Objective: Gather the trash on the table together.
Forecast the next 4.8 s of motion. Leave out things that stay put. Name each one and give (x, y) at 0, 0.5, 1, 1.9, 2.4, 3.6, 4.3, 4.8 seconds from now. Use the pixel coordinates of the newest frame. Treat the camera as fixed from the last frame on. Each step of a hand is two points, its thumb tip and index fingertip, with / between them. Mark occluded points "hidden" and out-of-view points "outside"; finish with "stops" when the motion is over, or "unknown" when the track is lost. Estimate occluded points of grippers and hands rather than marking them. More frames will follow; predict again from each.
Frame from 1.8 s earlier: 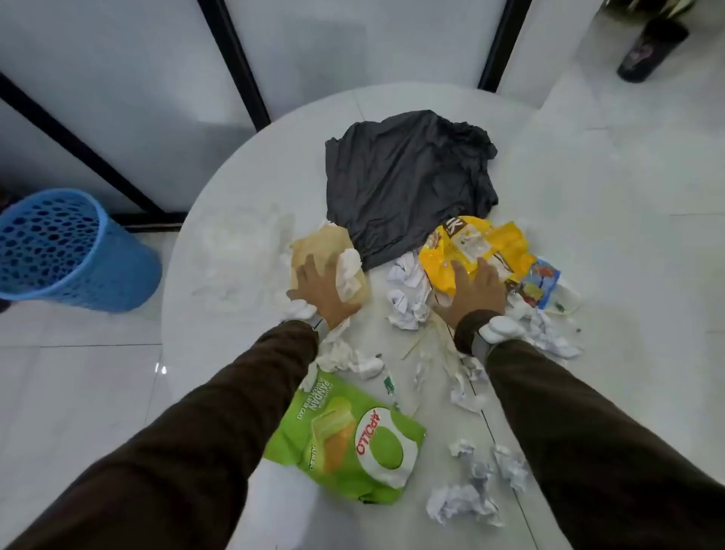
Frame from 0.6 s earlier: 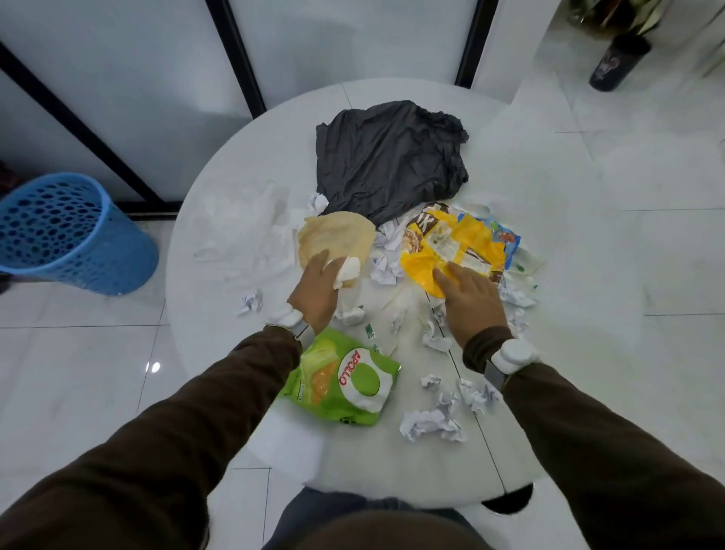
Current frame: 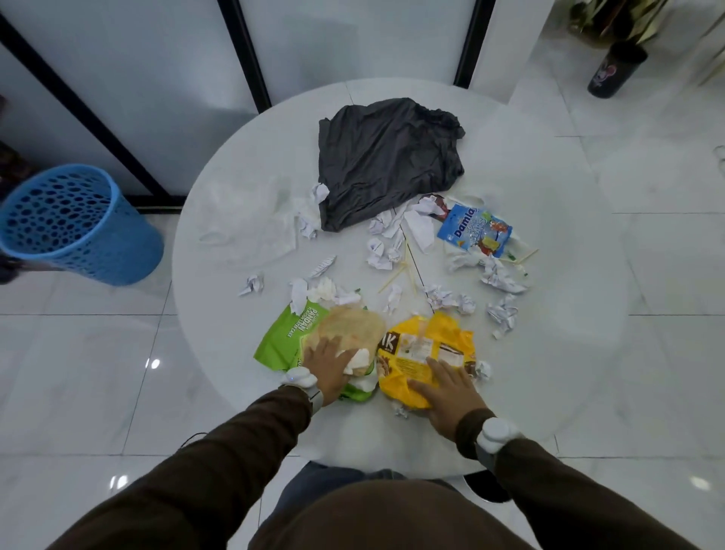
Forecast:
yellow snack bag: (427, 357) (425, 372) (430, 401) stops
brown paper bag with tissue: (346, 338) (343, 355) (334, 385) stops
green Apollo snack bag: (300, 340) (284, 395) stops
black plastic bag: (387, 156) (387, 156) (387, 156) (387, 156) (387, 156) (387, 156) (384, 147) (368, 185)
clear plastic bag: (249, 232) (249, 232) (249, 232) (249, 232) (249, 232) (249, 232) (265, 232) (295, 233)
crumpled white paper: (334, 295) (334, 295) (347, 297) (357, 297) (352, 323) (337, 340) stops
crumpled white paper: (384, 251) (384, 251) (384, 251) (377, 284) (380, 325) (394, 348) stops
left hand: (347, 373)/(354, 347) (374, 391)/(356, 364) (361, 301)/(341, 281) (351, 294)/(349, 284) (350, 317)/(347, 319) (294, 248)/(274, 225) (260, 224)/(256, 226) (272, 214)/(269, 223)
right hand: (421, 411)/(415, 388) (415, 404)/(420, 389) (384, 304)/(405, 266) (379, 286)/(373, 273) (381, 327)/(370, 317) (361, 235)/(364, 208) (393, 177)/(388, 169) (398, 174)/(405, 169)

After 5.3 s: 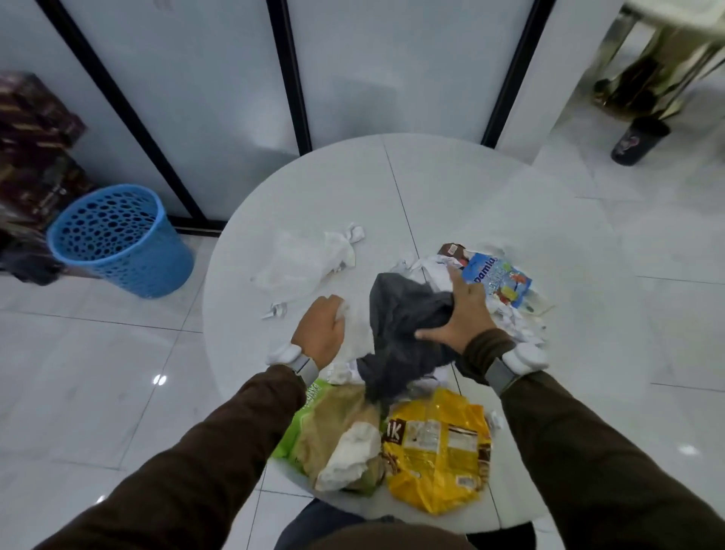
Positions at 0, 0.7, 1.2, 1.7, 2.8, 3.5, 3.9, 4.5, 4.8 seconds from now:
black plastic bag: (406, 329) (442, 297) (433, 400) (428, 390) (433, 409) stops
clear plastic bag: (353, 329) (358, 336) (375, 379) (375, 368) (361, 381) stops
translucent white plastic bag: (297, 261) (297, 261) (297, 261) (297, 261) (322, 270) (302, 281) (300, 290) (298, 305) (334, 324)
crumpled paper and tissue bunch: (343, 245) (343, 245) (343, 245) (343, 245) (343, 245) (343, 245) (338, 248) (345, 264) (383, 307)
left hand: (342, 314)/(342, 311) (333, 341)/(343, 334) (366, 416)/(367, 371) (379, 376)/(364, 338) (324, 275)/(291, 234) (270, 262)/(277, 253) unknown
right hand: (419, 331)/(448, 273) (466, 327)/(485, 295) (424, 479)/(423, 401) (428, 470)/(423, 373) (384, 265)/(392, 252) (341, 241)/(362, 227) (322, 245)/(347, 225) (341, 265)/(346, 259) (369, 302)/(375, 297)

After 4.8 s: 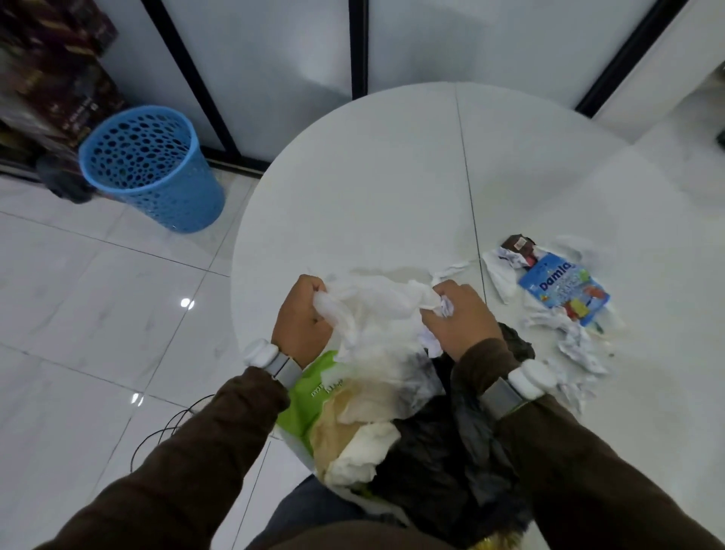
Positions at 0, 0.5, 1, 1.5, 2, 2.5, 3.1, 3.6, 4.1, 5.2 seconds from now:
translucent white plastic bag: (374, 315) (379, 357) (383, 375) (364, 383) stops
small crumpled paper ball: (310, 284) (310, 284) (310, 284) (312, 260) (326, 272) (437, 341) hidden hidden hidden hidden
crumpled paper and tissue bunch: (436, 312) (417, 385) (426, 384) (434, 392) stops
white paper strip: (450, 272) (450, 272) (450, 272) (437, 269) (447, 274) (471, 340) (468, 397) (468, 397) (468, 397) hidden
crumpled white tissue: (501, 270) (501, 270) (501, 270) (501, 270) (501, 270) (501, 270) (501, 270) (488, 262) (480, 279) (489, 360)
left hand: (320, 318)/(324, 297) (389, 419)/(378, 372) (371, 352)/(375, 333) (313, 292)/(322, 259) (317, 287)/(329, 280) (431, 343)/(451, 334) (426, 314)/(427, 303) (360, 318)/(351, 299) (368, 319)/(351, 313) (435, 353)/(436, 348)
right hand: (425, 309)/(432, 303) (421, 433)/(430, 396) (415, 414)/(439, 372) (443, 279)/(444, 260) (450, 273)/(454, 276) (471, 348)/(473, 352) (502, 335)/(509, 324) (482, 278)/(498, 245) (480, 290)/(489, 279) (502, 397)/(504, 384)

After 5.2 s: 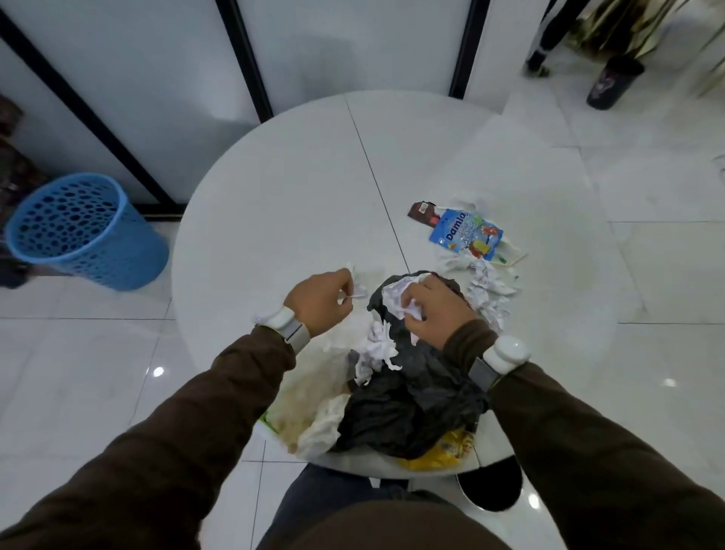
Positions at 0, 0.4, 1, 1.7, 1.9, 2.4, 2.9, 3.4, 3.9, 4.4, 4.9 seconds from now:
blue Damla packet with wrappers: (466, 234) (466, 234) (466, 234) (464, 233) (460, 236) (464, 241) (415, 292) (390, 364) (384, 375) stops
crumpled white tissue: (401, 297) (388, 336) (388, 353) (388, 353) (388, 353) (388, 353) (388, 353) hidden hidden hidden hidden
small crumpled paper scrap: (353, 284) (353, 284) (353, 284) (353, 284) (353, 284) (353, 284) (353, 284) (353, 284) (353, 284) (362, 271) hidden
left hand: (347, 297)/(347, 293) (378, 349)/(375, 323) (409, 279)/(406, 266) (453, 239)/(452, 186) (452, 243)/(458, 205) (444, 234)/(444, 224) (391, 298)/(391, 280) (386, 336)/(375, 310) (356, 277)/(357, 252) (362, 266)/(367, 264) (475, 205)/(490, 187)
right hand: (409, 317)/(407, 307) (398, 356)/(398, 344) (454, 330)/(472, 311) (466, 249)/(505, 216) (464, 252)/(494, 229) (480, 245)/(492, 245) (427, 300)/(440, 290) (407, 347)/(422, 317) (474, 294)/(494, 276) (468, 298)/(475, 301) (482, 307)/(491, 296)

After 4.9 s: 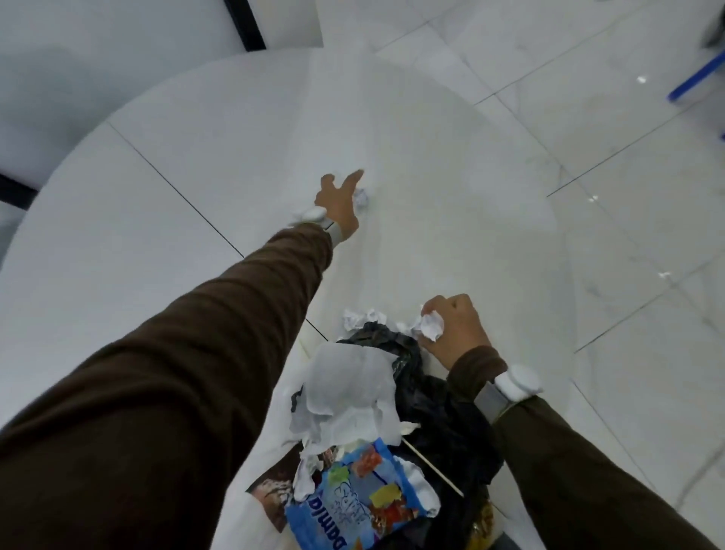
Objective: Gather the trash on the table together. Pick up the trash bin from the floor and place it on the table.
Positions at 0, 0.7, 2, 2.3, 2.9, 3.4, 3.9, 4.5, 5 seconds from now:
black trash bin with silver rim: (523, 448) (523, 448) (523, 448) (523, 448) (523, 448) (523, 448) (523, 448) (513, 429) (582, 483)
crumpled white paper: (428, 325) (425, 334) (354, 468) (365, 459) stops
small crumpled paper ball: (360, 200) (348, 257) hidden hidden hidden hidden hidden hidden hidden
left hand: (348, 207)/(354, 172) (335, 269)/(351, 259) (302, 548)/(300, 486) outside/(325, 502) outside outside (545, 463)/(517, 435) (494, 427)/(472, 416) (558, 471)/(539, 454)
right hand: (421, 338)/(426, 318) (422, 347)/(420, 321) (379, 547)/(366, 482) outside/(433, 514) outside outside (567, 485)/(587, 481) (533, 445)/(538, 441) (608, 500)/(619, 513)

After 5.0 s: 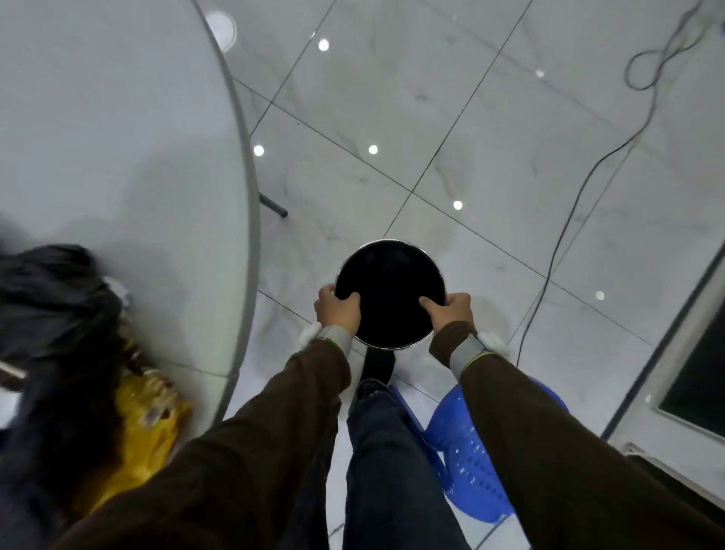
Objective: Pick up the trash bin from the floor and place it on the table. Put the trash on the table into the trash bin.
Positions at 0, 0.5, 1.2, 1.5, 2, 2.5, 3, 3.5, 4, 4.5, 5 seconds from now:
black trash bin with silver rim: (390, 294) (412, 363) hidden hidden hidden hidden hidden hidden hidden hidden hidden
left hand: (355, 294)/(341, 287) (244, 378)/(229, 335) unknown
right hand: (419, 297)/(439, 303) (547, 351)/(559, 373) unknown

